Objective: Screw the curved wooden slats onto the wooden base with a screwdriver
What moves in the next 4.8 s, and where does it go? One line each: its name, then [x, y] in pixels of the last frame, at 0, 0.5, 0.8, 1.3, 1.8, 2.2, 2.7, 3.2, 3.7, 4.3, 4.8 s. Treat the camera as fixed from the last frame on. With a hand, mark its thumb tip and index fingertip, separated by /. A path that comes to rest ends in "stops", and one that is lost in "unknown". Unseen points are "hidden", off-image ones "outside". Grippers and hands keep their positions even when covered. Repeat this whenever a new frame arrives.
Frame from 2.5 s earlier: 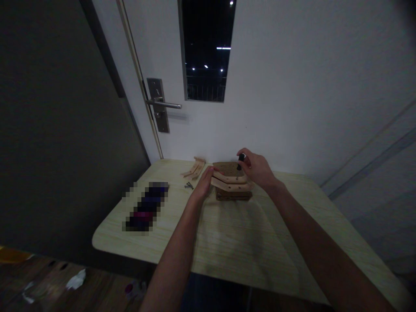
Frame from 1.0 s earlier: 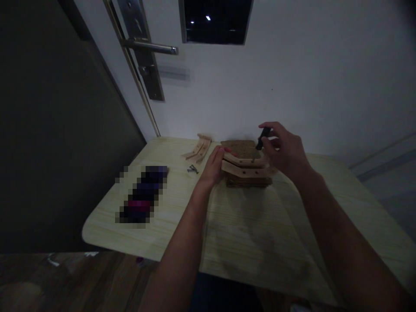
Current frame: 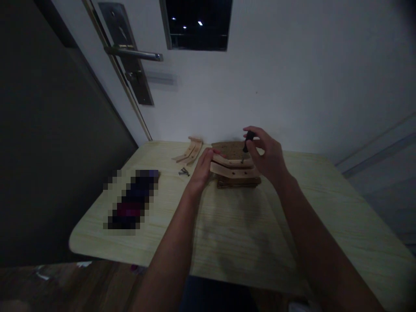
left hand: [214, 148]/[219, 154] [212, 148]/[217, 152] [211, 148]/[216, 152] [210, 148]/[215, 152] [210, 148]/[215, 152] [211, 146]/[216, 150] [206, 146]/[215, 155] [216, 156]/[215, 152] [220, 161]/[219, 156] stops
right hand: [247, 142]/[243, 131] [242, 144]/[243, 132] [251, 141]/[245, 128] [243, 145]/[245, 130] [256, 140]/[249, 129] [252, 140]/[247, 129] [249, 145]/[248, 133] [253, 147]/[249, 132] [245, 150]/[250, 136] [251, 148]/[247, 136] [251, 148]/[248, 135]

